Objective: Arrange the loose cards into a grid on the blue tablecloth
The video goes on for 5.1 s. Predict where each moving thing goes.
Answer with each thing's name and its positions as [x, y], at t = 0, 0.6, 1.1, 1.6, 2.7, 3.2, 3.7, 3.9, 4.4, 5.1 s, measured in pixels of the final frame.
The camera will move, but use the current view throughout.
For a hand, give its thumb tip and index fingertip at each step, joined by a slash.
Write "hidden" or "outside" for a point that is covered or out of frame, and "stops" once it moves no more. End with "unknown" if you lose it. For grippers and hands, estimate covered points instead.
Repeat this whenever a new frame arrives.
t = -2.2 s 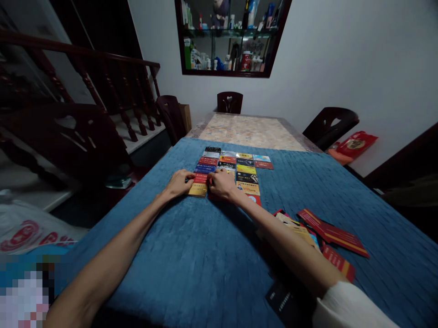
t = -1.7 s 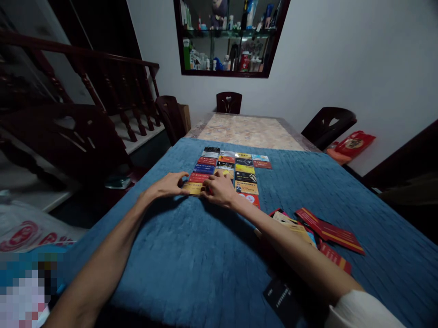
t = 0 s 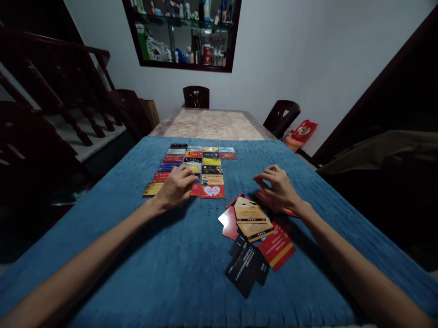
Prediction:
tan card with black stripe: [250, 216] [250, 216] [250, 216] [250, 216] [259, 208] [257, 203] [256, 195] [255, 193] [259, 187] [256, 188]
left hand: [192, 183]/[199, 183] [256, 195]/[259, 194] [284, 211]/[278, 206] [272, 206]/[272, 203] [253, 215]/[251, 207] [251, 208]/[252, 201] [250, 206]/[252, 195] [247, 203]/[252, 193] [243, 192]/[251, 192] [237, 189]/[249, 185]
right hand: [258, 181]/[252, 182] [279, 183]/[274, 184] [278, 185]/[273, 186] [276, 186]/[271, 187] [259, 208]/[259, 204] [259, 210]/[255, 198] [262, 200]/[253, 188] [262, 195]/[253, 188] [265, 187]/[259, 189] [265, 191]/[259, 183]

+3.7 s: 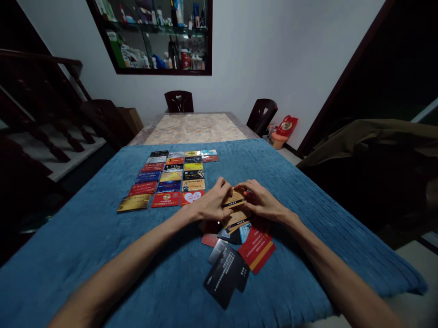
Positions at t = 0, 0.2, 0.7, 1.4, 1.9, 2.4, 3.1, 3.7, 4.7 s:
tan card with black stripe: [233, 199] [232, 197] [236, 190] [234, 190] [230, 188] [227, 184] [198, 174] [194, 182] [195, 186]
left hand: [230, 210]/[231, 199] [227, 207]/[231, 197] [223, 196]/[230, 195] [218, 193]/[229, 188] [217, 189]/[229, 182] [214, 184]/[224, 176] [189, 183]/[196, 166] [186, 187]/[190, 180] [187, 192]/[189, 187]
right hand: [242, 202]/[233, 191] [241, 197]/[232, 191] [244, 189]/[239, 191] [244, 192]/[238, 185] [240, 192]/[238, 181] [237, 190]/[235, 177] [206, 182]/[203, 168] [202, 186]/[200, 179] [203, 190]/[202, 187]

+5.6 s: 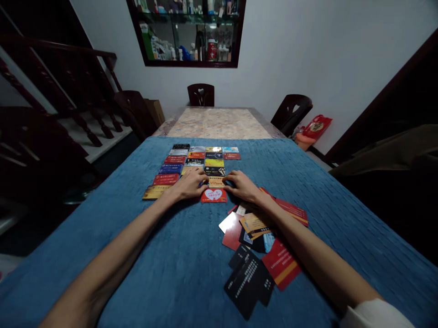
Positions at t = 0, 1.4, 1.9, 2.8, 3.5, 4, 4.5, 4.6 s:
red card with round logo: [232, 235] [232, 235] [226, 213] [237, 199] [248, 198] [245, 200] stops
left hand: [207, 186]/[209, 183] [235, 221]/[230, 215] [224, 195]/[222, 196] [238, 201]/[231, 200] [238, 211]/[235, 205] [239, 213]/[242, 194] [237, 211]/[238, 197] [237, 211]/[238, 197]
right hand: [224, 187]/[221, 184] [238, 203]/[234, 202] [239, 201]/[233, 200] [244, 193]/[240, 192] [254, 192]/[250, 194] [257, 190]/[249, 189] [251, 209]/[244, 189] [251, 208]/[245, 190]

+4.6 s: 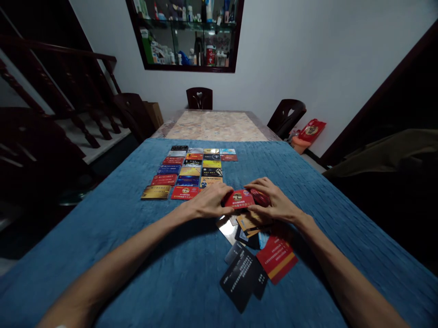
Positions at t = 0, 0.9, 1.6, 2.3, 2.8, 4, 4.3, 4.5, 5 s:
red card with round logo: [240, 199] [223, 194] [186, 190] [186, 194] stops
left hand: [233, 210]/[234, 197] [215, 199]/[218, 191] [178, 196]/[183, 188] [176, 199]/[182, 192] [177, 199]/[181, 193] [186, 195]/[189, 194] [207, 197]/[212, 193] [223, 198]/[228, 195] [255, 221]/[258, 216]
right hand: [246, 206]/[241, 190] [231, 202]/[228, 189] [193, 198]/[195, 187] [192, 202]/[194, 192] [191, 202]/[193, 193] [198, 191]/[199, 186] [231, 187]/[230, 185] [253, 187]/[250, 187] [265, 199]/[261, 197]

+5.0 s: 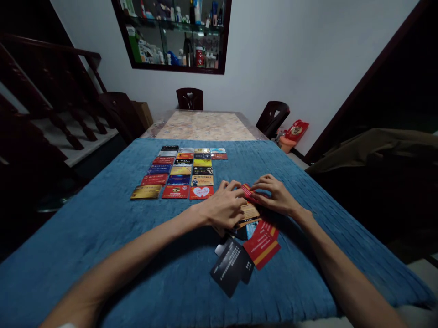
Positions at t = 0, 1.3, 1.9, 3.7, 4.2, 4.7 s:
dark red card with gold text: hidden [274, 196] [263, 186] [255, 179] [248, 181] [219, 181]
left hand: [243, 215]/[245, 210] [260, 198]/[263, 202] [248, 183]/[255, 183] unknown
right hand: [252, 194]/[248, 193] [271, 203]/[267, 200] [272, 191]/[269, 194] [262, 186]/[261, 173] [254, 190]/[253, 175] [227, 189]/[224, 174]

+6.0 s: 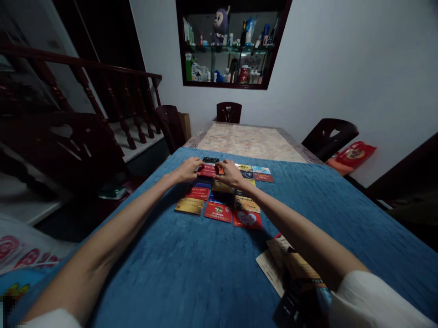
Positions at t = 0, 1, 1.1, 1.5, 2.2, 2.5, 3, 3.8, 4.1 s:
right hand: [214, 177]/[216, 171] [211, 177]/[213, 174] [211, 177]/[213, 174] [211, 176]/[211, 174] [216, 179]/[212, 176] [216, 179]/[212, 176] [217, 178]/[212, 176] [215, 178]/[213, 176] [223, 174]/[218, 171]

